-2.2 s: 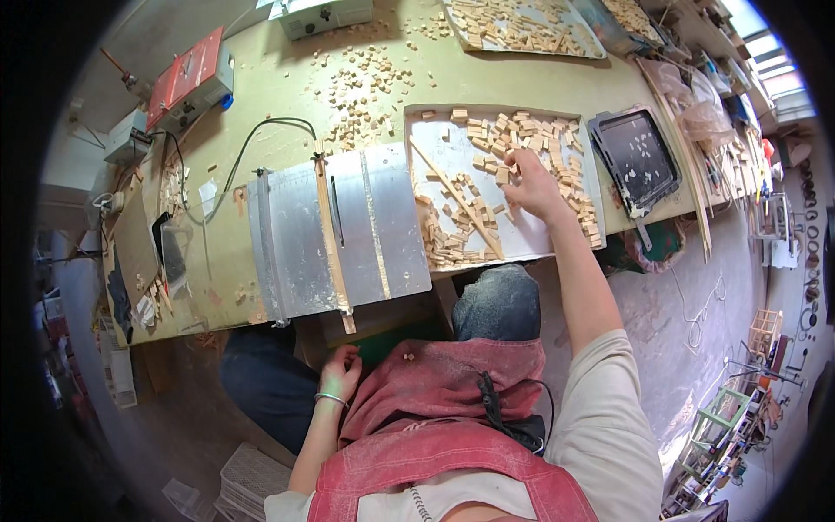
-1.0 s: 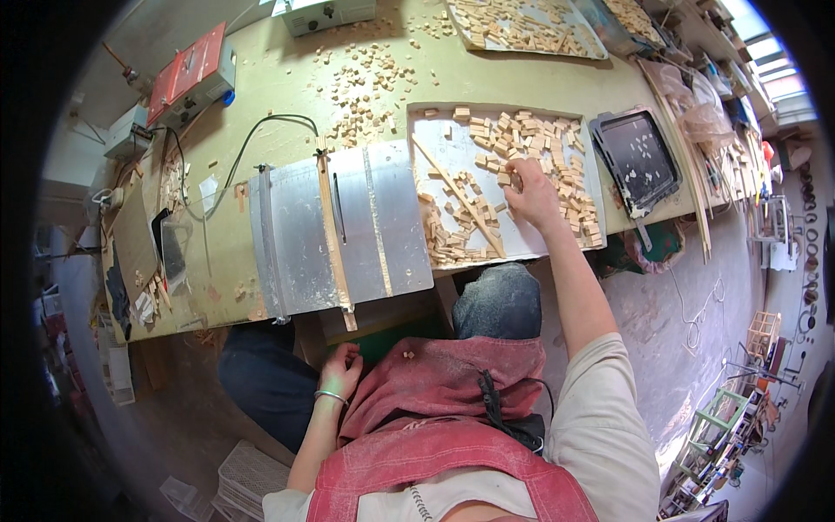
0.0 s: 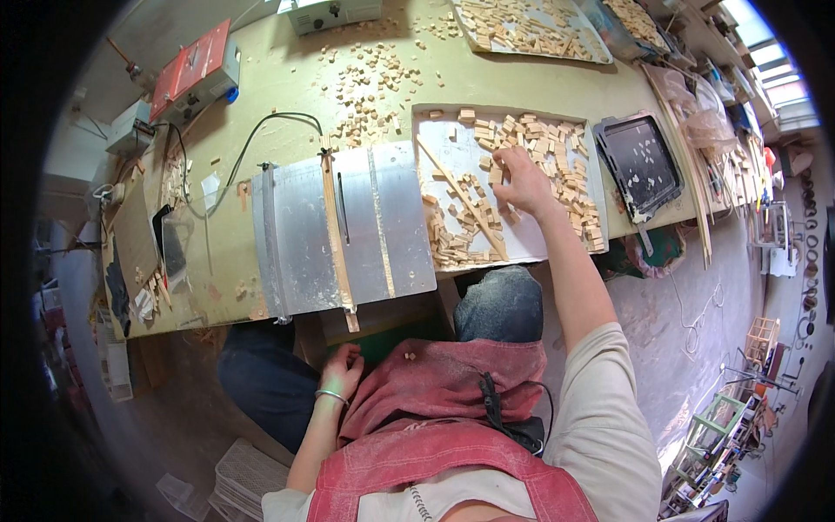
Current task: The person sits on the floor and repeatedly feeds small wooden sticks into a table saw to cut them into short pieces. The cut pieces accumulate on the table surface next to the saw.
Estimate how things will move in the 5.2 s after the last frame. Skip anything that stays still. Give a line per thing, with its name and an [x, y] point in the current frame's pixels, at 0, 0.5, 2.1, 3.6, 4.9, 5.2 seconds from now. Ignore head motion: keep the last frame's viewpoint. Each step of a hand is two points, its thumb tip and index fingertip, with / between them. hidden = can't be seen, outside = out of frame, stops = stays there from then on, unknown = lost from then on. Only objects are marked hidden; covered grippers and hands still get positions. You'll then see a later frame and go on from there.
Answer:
first bunch of small wooden blocks: [497, 174] [479, 209] [363, 261] [363, 262] [356, 220] [355, 207]
left hand: [361, 359]/[356, 349] [362, 358]/[359, 349] [362, 279]/[352, 245] [358, 278]/[345, 249] [351, 238]/[343, 214] [351, 223]/[340, 198]
right hand: [498, 187]/[498, 160] [472, 221]/[479, 194] [379, 308]/[374, 251] [381, 275]/[369, 249] [373, 232]/[363, 207] [371, 221]/[361, 195]

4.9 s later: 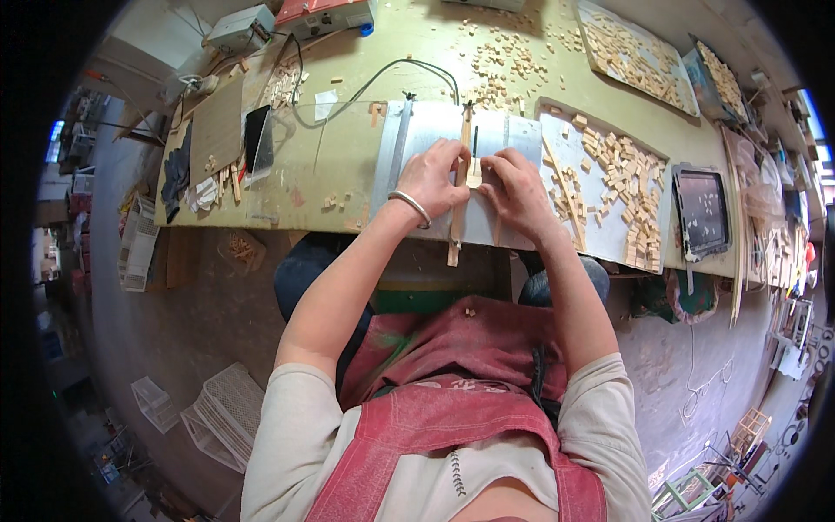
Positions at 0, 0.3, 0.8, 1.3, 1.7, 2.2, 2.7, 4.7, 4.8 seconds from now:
first bunch of small wooden blocks: [474, 172] [475, 162] [472, 197] [472, 201] [473, 202] [473, 202] [472, 203] [474, 211] [473, 211]
left hand: [464, 186]/[463, 163] [467, 174]/[463, 150] [461, 213]/[461, 182] [458, 232]/[458, 200] [459, 228]/[457, 205] [462, 217]/[458, 205] [464, 212]/[457, 205] [470, 228]/[457, 223] [470, 226]/[458, 222]
right hand: [485, 188]/[484, 164] [486, 178]/[485, 153] [482, 215]/[483, 186] [480, 218]/[482, 189] [481, 220]/[480, 189] [482, 219]/[482, 190] [482, 220]/[479, 187] [485, 226]/[488, 220] [486, 223]/[488, 216]

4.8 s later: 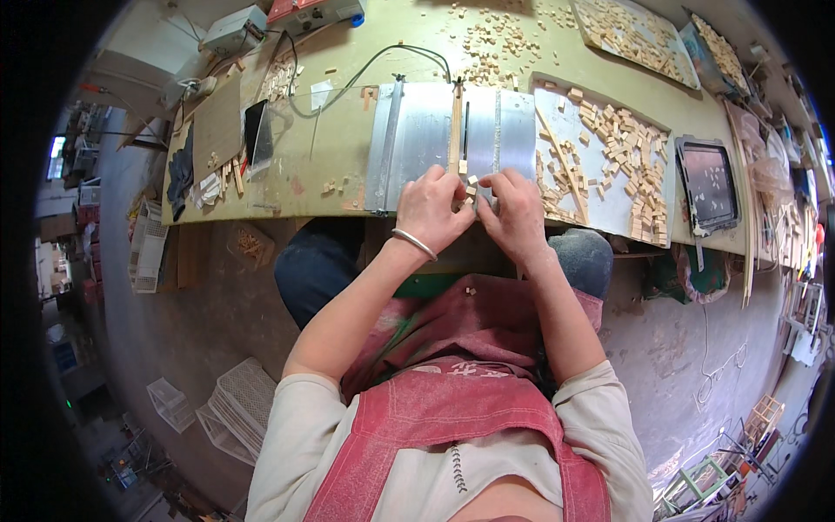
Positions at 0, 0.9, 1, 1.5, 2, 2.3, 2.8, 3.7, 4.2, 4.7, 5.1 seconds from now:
first bunch of small wooden blocks: [470, 187] [466, 181] [466, 181] [466, 180] stops
left hand: [467, 202]/[455, 198] [461, 202]/[452, 201] [462, 203]/[453, 201] [460, 197]/[454, 191] [457, 197]/[447, 191] [457, 186]/[443, 165] [456, 186]/[443, 159] [460, 180]/[449, 153] [461, 185]/[454, 160] stops
right hand: [483, 198]/[485, 190] [477, 197]/[480, 190] [477, 199]/[479, 192] [478, 198]/[480, 189] [468, 194]/[475, 189] [470, 193]/[473, 183] [476, 185]/[477, 171] [474, 184]/[469, 166] [472, 189]/[466, 171] [474, 201]/[467, 176] [469, 196]/[464, 168]

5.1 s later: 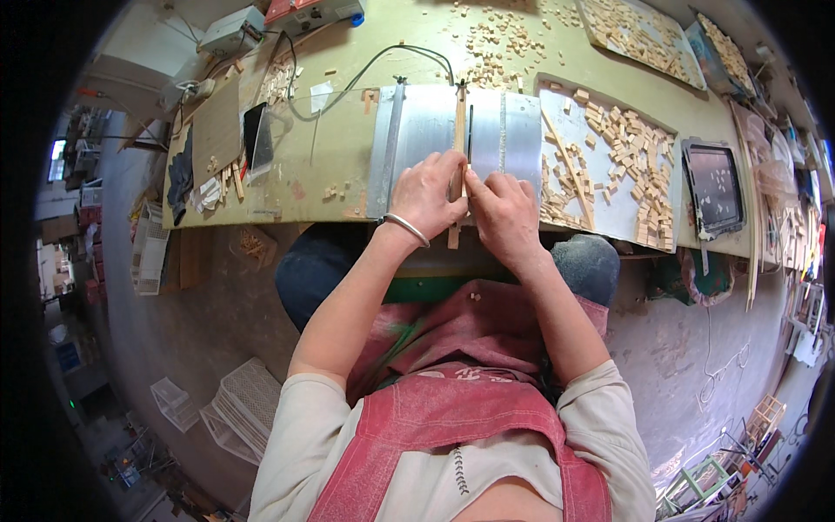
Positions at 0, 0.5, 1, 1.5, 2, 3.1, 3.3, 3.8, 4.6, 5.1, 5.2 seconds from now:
first bunch of small wooden blocks: [465, 181] [464, 182] [463, 180] [463, 181] [464, 170] [466, 143] [465, 139] [467, 202] hidden hidden hidden
long thin wooden stick: [569, 167] [569, 167] [569, 167] [569, 167] [569, 167] [564, 155] [565, 155] [564, 155] [562, 147] [573, 166] [575, 170]
left hand: [465, 193]/[460, 165] [460, 193]/[458, 168] [462, 194]/[458, 164] [460, 195]/[458, 166] [458, 188]/[457, 157] [460, 160]/[457, 132] [460, 158]/[456, 129] [452, 195]/[461, 178] [458, 289]/[467, 281] [479, 328]/[481, 323] [459, 299]/[463, 295]
right hand: [473, 202]/[468, 174] [481, 202]/[472, 174] [476, 197]/[473, 178] [478, 199]/[472, 174] [552, 199]/[563, 170] [575, 193]/[588, 172] [576, 192]/[588, 172] [575, 184]/[587, 167] [573, 174]/[584, 161] [595, 182]/[602, 169] [598, 184]/[605, 170]

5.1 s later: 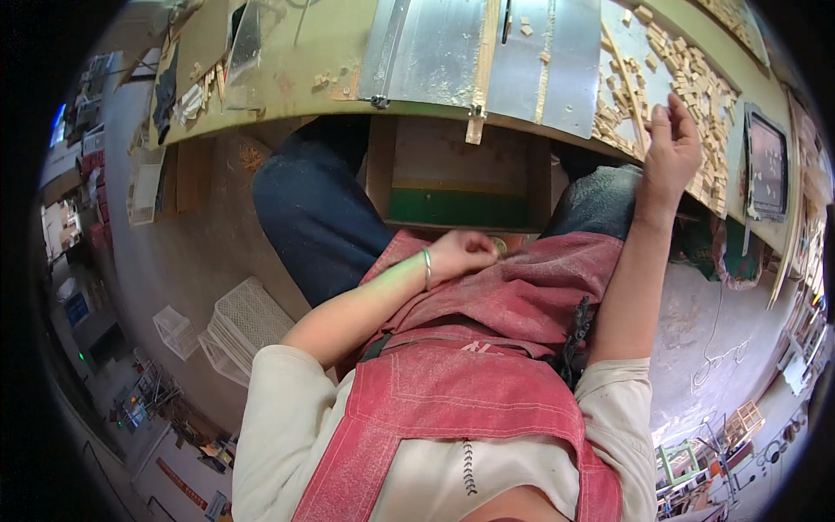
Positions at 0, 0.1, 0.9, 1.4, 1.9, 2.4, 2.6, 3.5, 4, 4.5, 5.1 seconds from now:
left hand: [493, 257]/[495, 251] [472, 219]/[478, 214] [386, 188]/[414, 176] [471, 216]/[468, 181] [473, 208]/[463, 197] stops
right hand: [657, 105]/[665, 93] [661, 107]/[668, 96] [639, 102]/[649, 91] [646, 125]/[647, 112] [700, 184]/[704, 178] [687, 145]/[694, 129] [681, 148]/[689, 136] [682, 119]/[684, 120] [693, 191]/[698, 189] [671, 111]/[672, 119] [671, 125]/[670, 118]

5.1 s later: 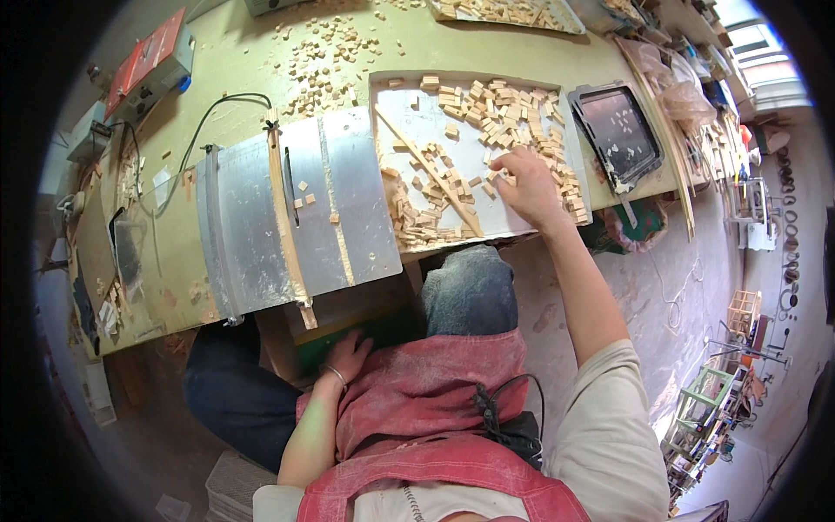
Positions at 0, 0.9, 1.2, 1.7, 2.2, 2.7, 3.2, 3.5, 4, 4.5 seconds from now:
second bunch of small wooden blocks: [506, 179] [512, 186] [513, 187] [400, 259] [348, 245] [334, 249] [321, 252] stops
left hand: [369, 341]/[361, 332] [370, 339]/[361, 330] [369, 340]/[360, 330] [379, 359]/[369, 332] [338, 350]/[328, 335] [328, 280]/[312, 235] [321, 273]/[307, 237] [318, 274]/[304, 240] [320, 278]/[306, 242] [313, 275]/[297, 235]
right hand: [499, 176]/[496, 170] [511, 196]/[515, 174] [511, 198]/[518, 175] [401, 283]/[398, 245] [352, 265]/[345, 236] [357, 267]/[352, 242] [341, 269]/[330, 242] [340, 273]/[325, 242] [344, 289]/[331, 270] [341, 269]/[323, 235]

